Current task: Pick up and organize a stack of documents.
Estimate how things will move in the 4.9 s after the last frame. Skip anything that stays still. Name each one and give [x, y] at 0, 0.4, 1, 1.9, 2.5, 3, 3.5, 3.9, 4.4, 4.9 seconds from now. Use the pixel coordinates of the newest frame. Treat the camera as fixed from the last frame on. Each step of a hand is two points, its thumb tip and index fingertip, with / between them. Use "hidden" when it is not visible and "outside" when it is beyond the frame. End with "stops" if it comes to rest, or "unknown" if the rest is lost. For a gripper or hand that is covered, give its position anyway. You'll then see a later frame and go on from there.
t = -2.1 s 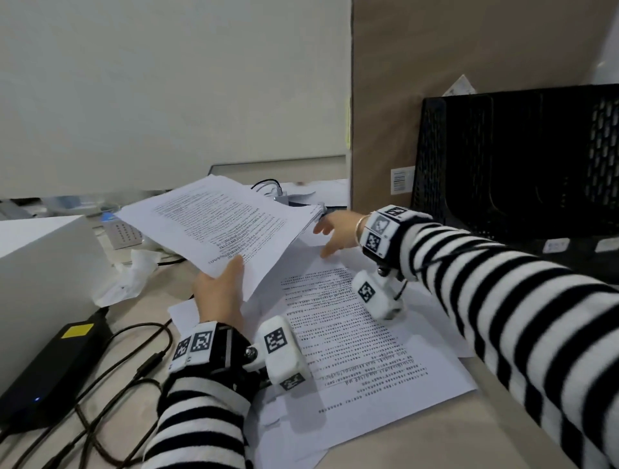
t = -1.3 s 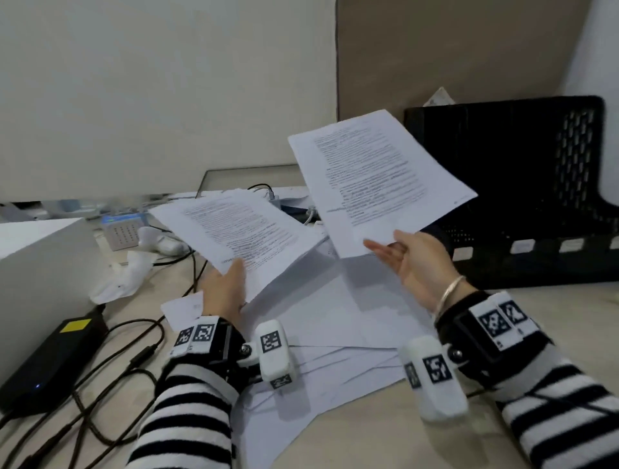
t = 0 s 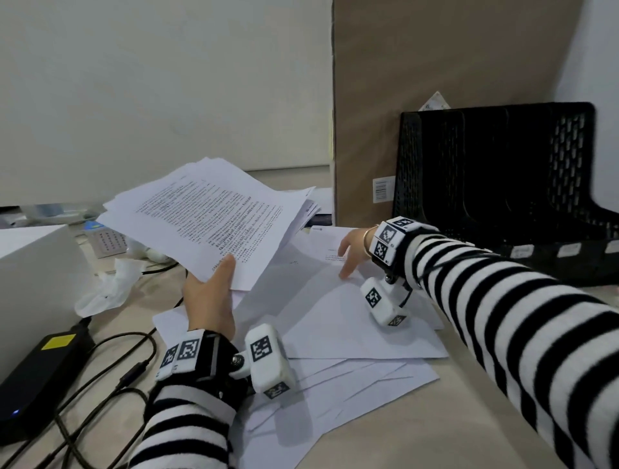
stack of printed documents: [211, 218] [211, 217] [242, 225] [261, 234] [300, 234] [329, 222] [336, 198] [348, 184] [335, 217] [342, 188]
printed text sheet: [343, 305] [340, 305] [374, 213] [364, 227] [326, 223] hidden hidden hidden hidden hidden
left hand: [232, 256]/[221, 249] [233, 258]/[225, 250] [251, 267]/[243, 251] [247, 251]/[264, 258] [268, 273]/[275, 265] [294, 284]/[293, 262] [282, 246]/[280, 229] [286, 233]/[288, 222] [299, 246]/[287, 234] [291, 236]/[293, 231]
right hand: [340, 274]/[343, 254] [352, 266]/[364, 254] [412, 177]/[416, 181] [403, 203]/[394, 182] [369, 237]/[374, 235] [387, 258]/[376, 240] [377, 242]/[367, 228] [384, 228]/[372, 220] [383, 227]/[380, 215] [386, 222]/[377, 213]

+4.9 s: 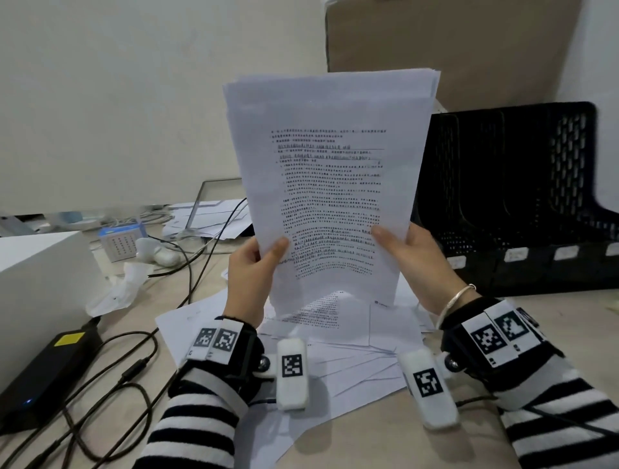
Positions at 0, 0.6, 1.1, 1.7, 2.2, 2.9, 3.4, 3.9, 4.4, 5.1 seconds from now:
stack of printed documents: [331, 193] [328, 211] [305, 216] [224, 220] [220, 213] [236, 229] [280, 228] [304, 222] [219, 219] [205, 225]
printed text sheet: [319, 319] [319, 319] [319, 319] [319, 319] [285, 265] [334, 191] [305, 229] hidden hidden hidden
printed sheets with tables and headings: hidden hidden hidden hidden hidden hidden hidden hidden [338, 288] [337, 303]
left hand: [282, 240]/[285, 236] [296, 260]/[294, 254] [274, 274]/[279, 267] [222, 276]/[223, 276] [223, 267]/[224, 270] [242, 260]/[247, 251] [277, 250]/[286, 250] [288, 267]/[291, 258] [230, 274]/[228, 265] [224, 277]/[218, 264]
right hand: [374, 226]/[366, 218] [369, 248]/[360, 242] [351, 220]/[346, 233] [339, 237]/[340, 224] [340, 221]/[345, 219] [359, 240]/[363, 237] [330, 274]/[329, 268] [383, 256]/[375, 255] [370, 236]/[363, 231] [336, 276]/[355, 256]

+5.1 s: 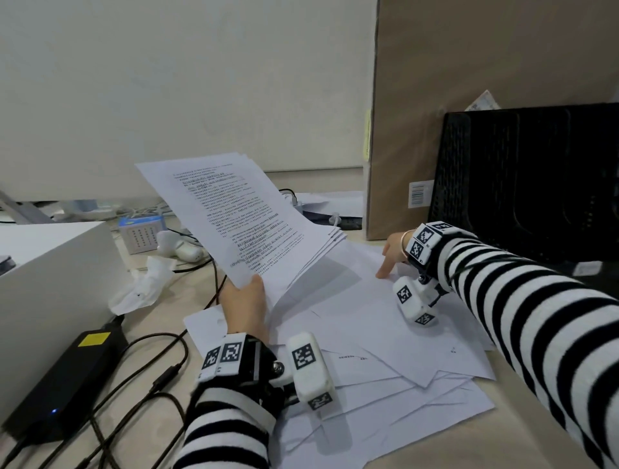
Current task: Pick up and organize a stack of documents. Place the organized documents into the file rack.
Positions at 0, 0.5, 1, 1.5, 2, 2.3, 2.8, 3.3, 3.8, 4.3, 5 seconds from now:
stack of printed documents: [238, 220] [258, 224] [278, 227] [220, 212] [226, 221] [295, 210] [358, 183] [350, 240] [353, 249] [351, 246] [393, 199]
printed sheets with tables and headings: [372, 309] [409, 169] [400, 232] [406, 229] [367, 295] [434, 347] stops
left hand: [257, 278]/[249, 263] [272, 279]/[271, 269] [297, 280]/[305, 265] [252, 266]/[250, 255] [258, 268]/[257, 252] [313, 259]/[319, 250] [313, 252]/[276, 252] [280, 241]/[264, 225] [321, 279]/[307, 259] [311, 287]/[304, 275] [365, 196]/[366, 205]
right hand: [372, 281]/[389, 259] [448, 150]/[443, 155] [449, 214]/[427, 210] [457, 228]/[435, 222] [428, 260]/[408, 255] [383, 240]/[368, 256] [443, 237]/[436, 223] [456, 253]/[440, 244] [441, 269]/[430, 252] [436, 278]/[426, 272] [488, 253]/[471, 239]

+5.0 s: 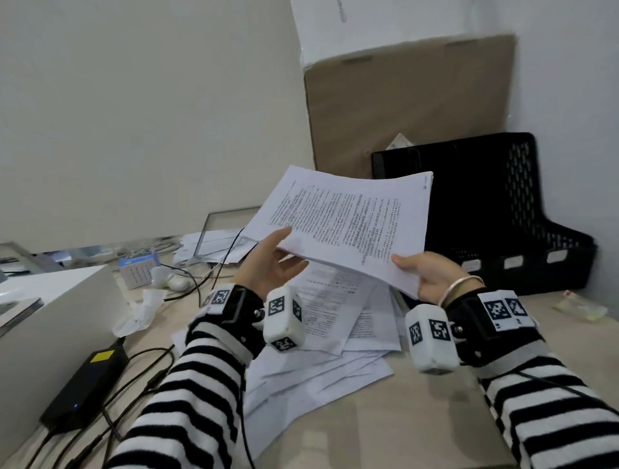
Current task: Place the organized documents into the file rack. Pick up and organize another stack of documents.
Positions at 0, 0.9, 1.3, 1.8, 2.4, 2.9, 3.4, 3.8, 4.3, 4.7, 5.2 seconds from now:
stack of printed documents: [343, 222] [466, 136] [487, 160] [492, 182] [533, 187] stops
printed sheets with tables and headings: [319, 305] [319, 305] [319, 305] [319, 305] [319, 305] [319, 305] [301, 297] [298, 295] [337, 236] [281, 269] [300, 255]
left hand: [292, 229]/[295, 235] [498, 140]/[496, 140] [526, 143]/[539, 130] [561, 158]/[526, 172] [358, 198]/[373, 193] [262, 307]/[261, 305] [261, 305]/[271, 292] [251, 303]/[260, 288] [267, 270]/[282, 291] [266, 275]/[278, 269] [255, 264]/[276, 260]
right hand: [391, 261]/[381, 251] [560, 206]/[548, 194] [560, 204]/[548, 204] [529, 232]/[533, 244] [519, 185]/[507, 194] [361, 288]/[363, 282] [362, 290]/[365, 281] [369, 287]/[371, 285] [364, 260]/[361, 255] [333, 287]/[327, 284] [356, 284]/[351, 278]

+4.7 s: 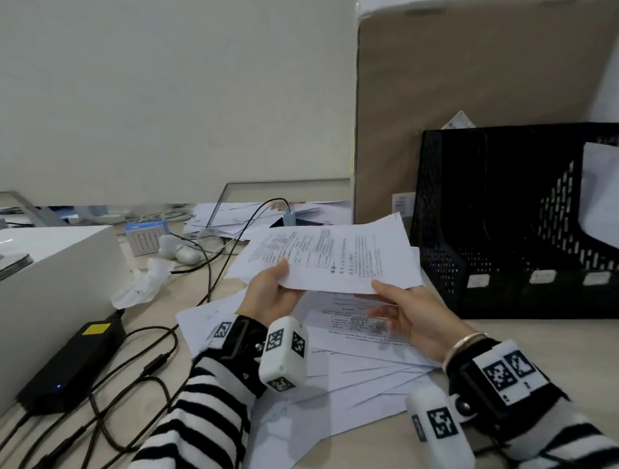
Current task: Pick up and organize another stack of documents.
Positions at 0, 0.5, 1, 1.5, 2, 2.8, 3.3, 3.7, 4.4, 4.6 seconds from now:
printed sheets with tables and headings: [329, 255] [345, 239] [322, 255] [270, 250] [262, 250] [268, 240] [310, 249] [315, 238] [264, 236] [248, 238]
printed sheet with table and heading: [353, 324] [353, 324] [353, 324] [353, 324] [354, 312] [350, 204] [315, 248] [315, 237] hidden hidden
left hand: [290, 259]/[303, 254] [280, 245]/[305, 243] [306, 284]/[308, 262] [264, 287]/[265, 267] [257, 286]/[257, 263] [260, 264]/[265, 258] [292, 275]/[295, 263] [287, 272]/[294, 262] [252, 273]/[251, 267] [240, 276]/[238, 267]
right hand: [371, 284]/[363, 279] [397, 283]/[392, 275] [363, 292]/[352, 293] [371, 253]/[366, 249] [361, 262]/[365, 254] [392, 251]/[397, 249] [371, 278]/[373, 279] [387, 272]/[388, 274] [390, 257]/[388, 261] [369, 260]/[370, 259]

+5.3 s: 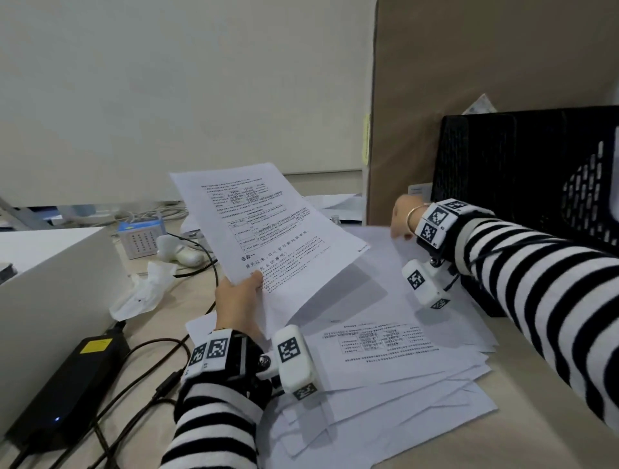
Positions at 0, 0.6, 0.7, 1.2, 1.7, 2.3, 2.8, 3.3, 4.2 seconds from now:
printed sheets with tables and headings: [268, 240] [299, 247] [285, 247] [299, 258] [314, 268] [285, 240] [278, 206] [311, 256] [275, 243]
printed sheet with table and heading: [377, 276] outside [518, 243] [537, 263] [538, 287] [434, 282] [440, 258] [472, 257] hidden
left hand: [260, 277]/[256, 265] [279, 289]/[277, 275] [279, 288]/[279, 275] [282, 270]/[289, 273] [307, 271]/[309, 275] [295, 285]/[292, 273] [297, 267]/[291, 252] [288, 262]/[297, 264] [262, 282]/[256, 274]
right hand: [392, 232]/[398, 229] [441, 224]/[435, 225] [429, 246]/[433, 241] [443, 260]/[444, 229] [446, 262]/[441, 229] [437, 267]/[459, 227] [416, 279]/[415, 280] [453, 254]/[438, 249] [430, 267]/[422, 258]

